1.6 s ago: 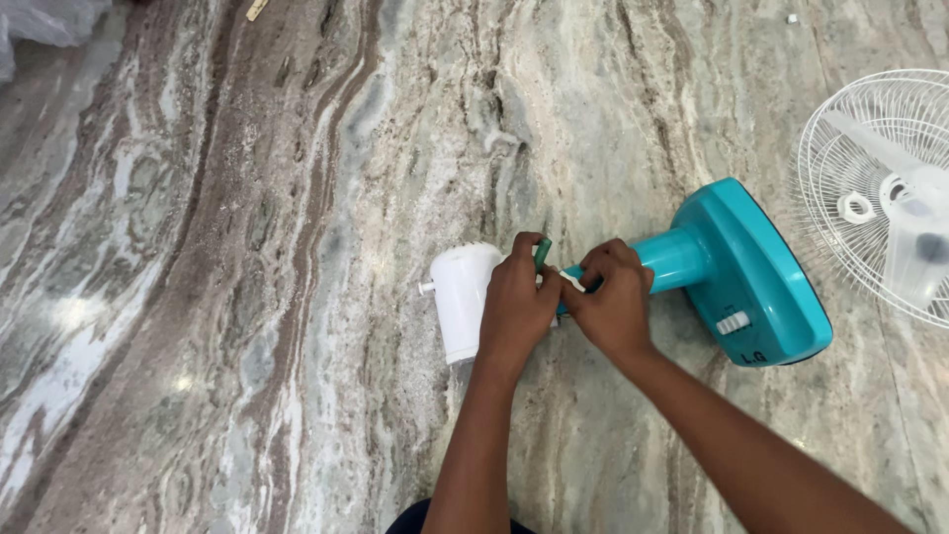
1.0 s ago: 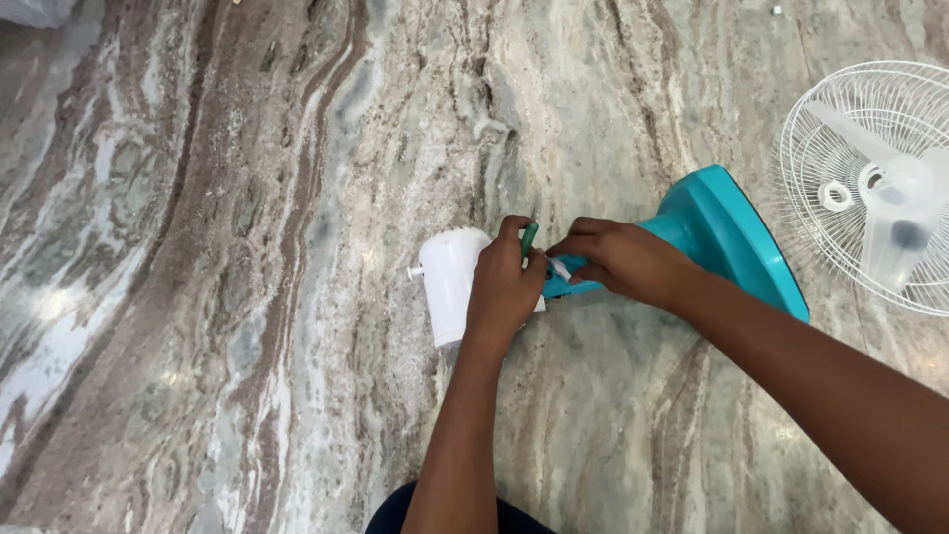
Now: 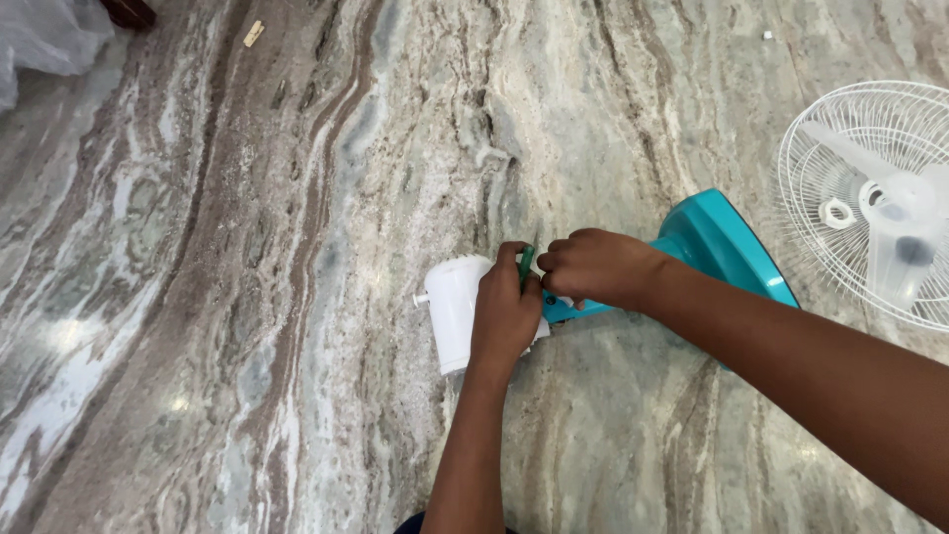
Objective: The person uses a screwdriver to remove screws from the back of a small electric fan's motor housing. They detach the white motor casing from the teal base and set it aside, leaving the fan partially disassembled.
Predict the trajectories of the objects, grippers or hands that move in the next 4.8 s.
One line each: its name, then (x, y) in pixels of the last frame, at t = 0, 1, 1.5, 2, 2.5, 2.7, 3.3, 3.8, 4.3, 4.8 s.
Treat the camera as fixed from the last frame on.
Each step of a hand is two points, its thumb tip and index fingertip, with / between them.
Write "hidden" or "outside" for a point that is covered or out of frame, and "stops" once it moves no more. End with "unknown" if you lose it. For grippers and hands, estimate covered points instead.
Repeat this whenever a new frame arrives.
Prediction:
teal and white table fan body: (663, 255) (665, 261) (665, 259) (668, 255) (666, 253) (671, 256) (632, 260) (632, 260) (657, 302) (582, 268)
green-handled screwdriver: (525, 266) (526, 266) (526, 266) (526, 267) (526, 266) (524, 264) (648, 291) (786, 321) (823, 335) (774, 326)
left hand: (531, 278)/(526, 251) (532, 277)/(526, 250) (533, 277)/(527, 251) (532, 277)/(527, 253) (533, 277)/(527, 252) (531, 273)/(525, 247) (708, 319)/(701, 297) (722, 501)/(706, 453) (432, 282)/(402, 245) (455, 292)/(420, 300)
right hand: (582, 299)/(578, 292) (581, 302)/(576, 289) (579, 306)/(575, 289) (574, 309)/(569, 285) (575, 307)/(566, 285) (574, 304)/(567, 285) (673, 375)/(670, 338) (751, 342)/(739, 330) (792, 320)/(781, 296) (726, 334)/(771, 276)

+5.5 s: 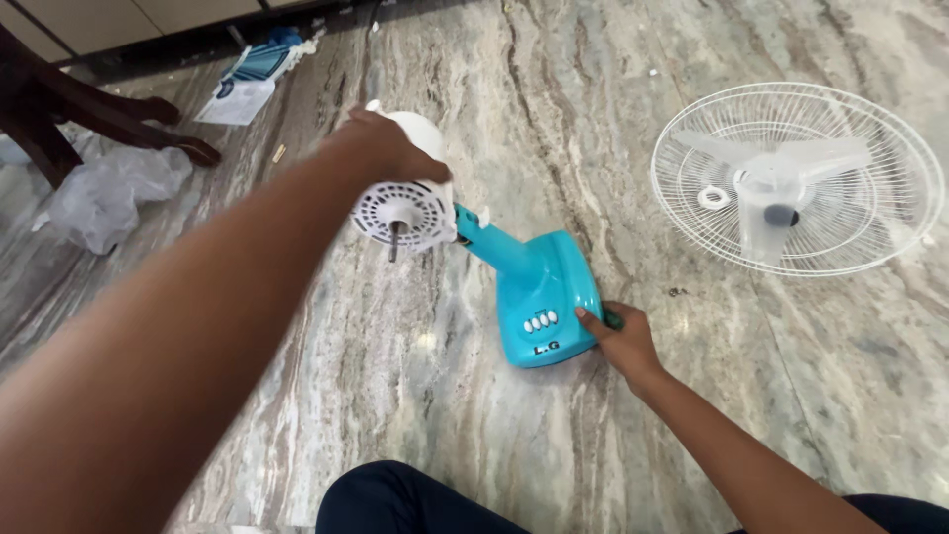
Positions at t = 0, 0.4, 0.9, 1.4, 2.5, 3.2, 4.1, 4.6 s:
teal and white table fan body: (497, 248) (530, 257) (546, 266) (552, 264) (552, 273) stops
green-handled screwdriver: (611, 317) (603, 307) (625, 264) (684, 243) (643, 304) (628, 324) (632, 259) (616, 251)
left hand: (446, 179)/(354, 115) (536, 158)/(446, 95) (578, 141)/(502, 102) (577, 142)/(512, 101) (575, 146)/(517, 103) stops
right hand: (576, 312)/(582, 315) (574, 299)/(590, 273) (576, 271)/(612, 211) (647, 231)/(648, 201) (601, 284)/(598, 247) (581, 301)/(567, 275) (627, 273)/(633, 246) (611, 270)/(615, 238)

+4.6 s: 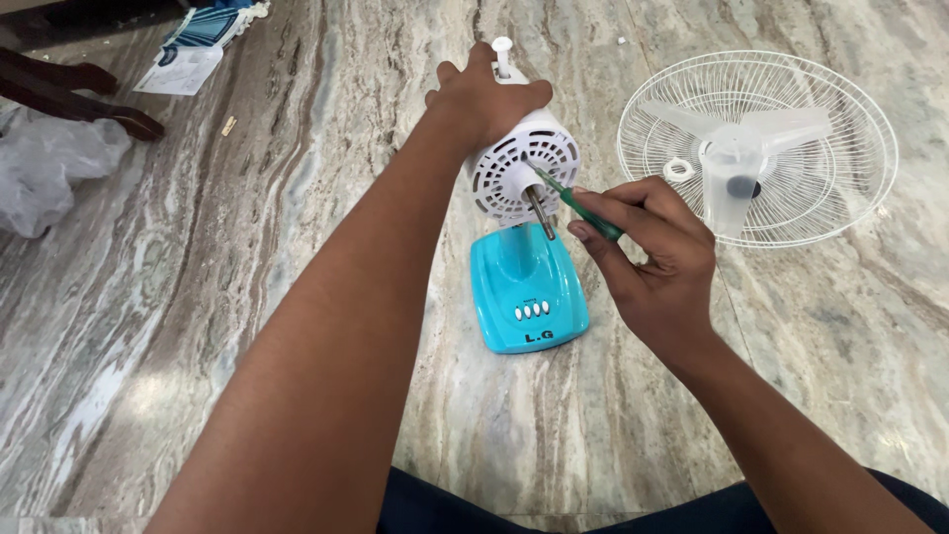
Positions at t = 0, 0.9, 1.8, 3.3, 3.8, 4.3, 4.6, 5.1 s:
teal and white table fan body: (516, 237) (519, 238) (527, 224) (524, 232) (524, 232) (527, 229) (534, 230) (531, 219)
green-handled screwdriver: (578, 206) (574, 203) (555, 180) (560, 193) (556, 191) (583, 188) (676, 181) (678, 244)
left hand: (543, 98)/(478, 46) (539, 103)/(476, 61) (518, 237)/(519, 123) (521, 225)/(535, 111) (520, 221)/(537, 111) (517, 218)/(546, 118) (517, 220)/(544, 111) (520, 209)/(546, 105)
right hand: (574, 227)/(577, 192) (574, 225)/(574, 191) (565, 218)/(564, 186) (562, 222)/(568, 190) (553, 217)/(564, 186) (561, 207)/(586, 173) (660, 179)/(688, 178) (662, 247)/(666, 237)

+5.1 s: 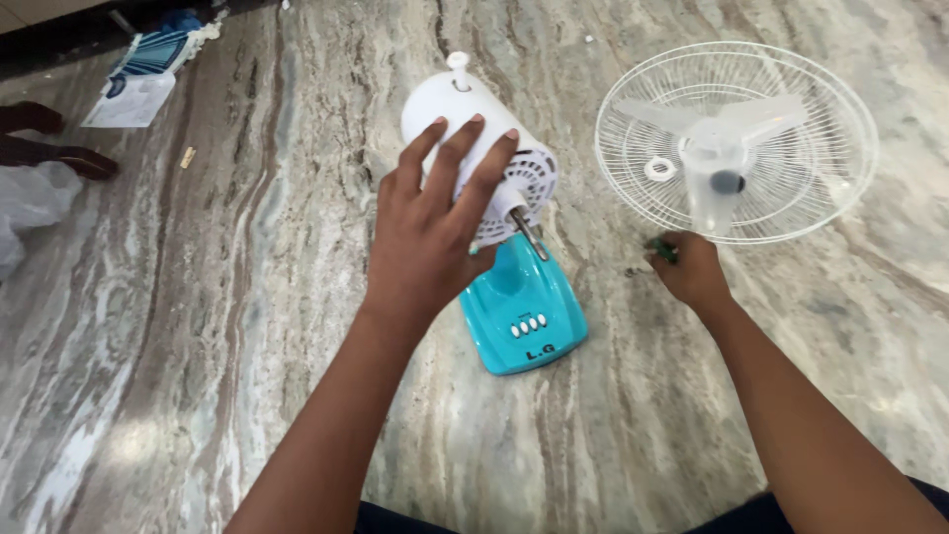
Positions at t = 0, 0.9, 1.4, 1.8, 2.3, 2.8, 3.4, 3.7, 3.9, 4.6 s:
teal and white table fan body: (509, 255) (502, 257) (508, 242) (508, 241) (499, 243) (499, 259) (484, 285) stops
green-handled screwdriver: (663, 249) (652, 255) (642, 217) (639, 211) (636, 212) (616, 219) (574, 246) (598, 227) (596, 227) (578, 243)
small metal screw: hidden hidden (585, 216) (568, 207) (555, 200) (524, 208) (517, 209) (513, 209) (510, 209) (494, 231)
left hand: (496, 245)/(514, 138) (494, 248)/(514, 136) (505, 247)/(518, 128) (490, 255)/(507, 130) (504, 257)/(463, 188) (510, 252)/(488, 220) (484, 232)/(430, 107) (498, 326)/(485, 193) (487, 289)/(484, 210) (486, 285)/(460, 196)
right hand: (647, 253)/(650, 242) (637, 265)/(642, 256) (599, 216)/(596, 210) (581, 214)/(580, 199) (568, 215)/(566, 197) (540, 229)/(534, 207) (509, 249)/(498, 224) (521, 230)/(517, 201) (518, 229)/(516, 201) (508, 247)/(502, 228)

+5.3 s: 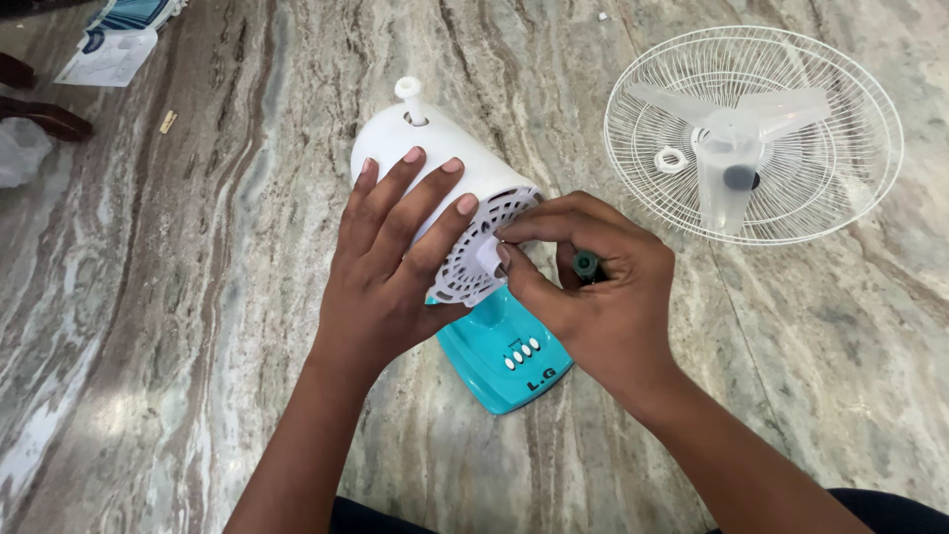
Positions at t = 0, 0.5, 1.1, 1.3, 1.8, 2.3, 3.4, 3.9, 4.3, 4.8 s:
teal and white table fan body: (482, 297) (471, 292) (467, 290) (467, 290) (468, 298) (467, 312) (465, 320) stops
green-handled screwdriver: (586, 267) (580, 258) (576, 246) (577, 240) (575, 229) (648, 250) (584, 298) (585, 298) (578, 298) (572, 294)
left hand: (492, 283)/(470, 202) (490, 285)/(471, 203) (493, 292)/(470, 202) (493, 291)/(469, 202) (482, 293)/(472, 206) (482, 301)/(461, 207) (486, 297)/(462, 210) stops
right hand: (510, 259)/(506, 232) (501, 251)/(497, 223) (495, 243)/(509, 226) (492, 242)/(514, 224) (509, 232)/(525, 229) (655, 242)/(648, 217) (586, 313)/(593, 286) (585, 315)/(594, 285) (581, 311)/(594, 284) (573, 306)/(575, 275)

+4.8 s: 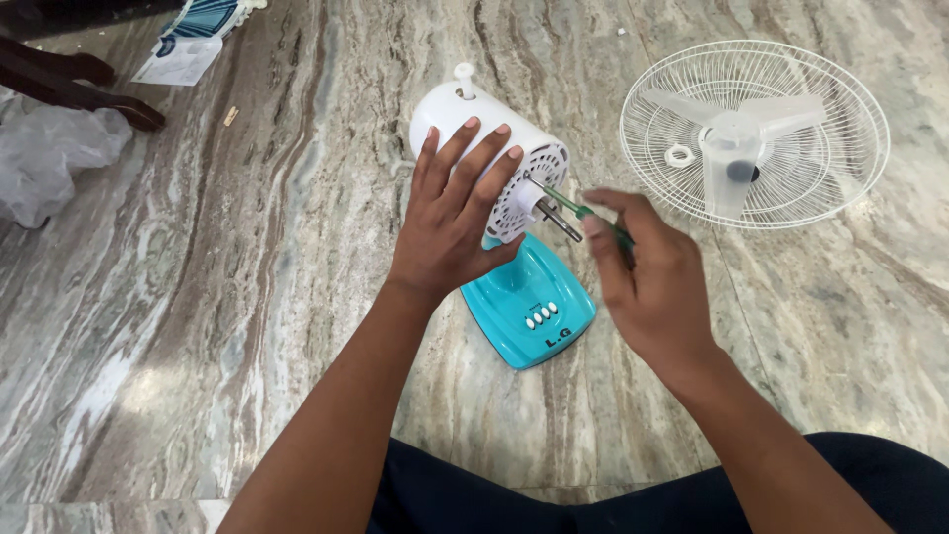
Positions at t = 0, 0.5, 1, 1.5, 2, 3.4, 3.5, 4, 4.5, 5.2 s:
teal and white table fan body: (506, 245) (506, 242) (504, 242) (503, 241) (501, 252) (496, 263) (496, 265) (499, 261) (492, 261) (485, 246)
green-handled screwdriver: (589, 218) (582, 212) (577, 211) (587, 218) (578, 229) (559, 210) (565, 207) (555, 205) stops
left hand: (523, 234)/(515, 149) (522, 236)/(513, 149) (520, 234)/(514, 146) (513, 250)/(522, 145) (512, 50)/(462, 1) (512, 93)/(495, 79) (512, 94)/(495, 80) (514, 88)/(496, 77) stops
right hand: (589, 225)/(592, 204) (581, 222)/(585, 208) (582, 226)/(585, 202) (574, 227)/(589, 209) (569, 236)/(581, 220) (567, 219)/(572, 237) (574, 204)/(569, 234) (560, 221)/(580, 222) (572, 199)/(562, 229) (568, 210)/(565, 217)

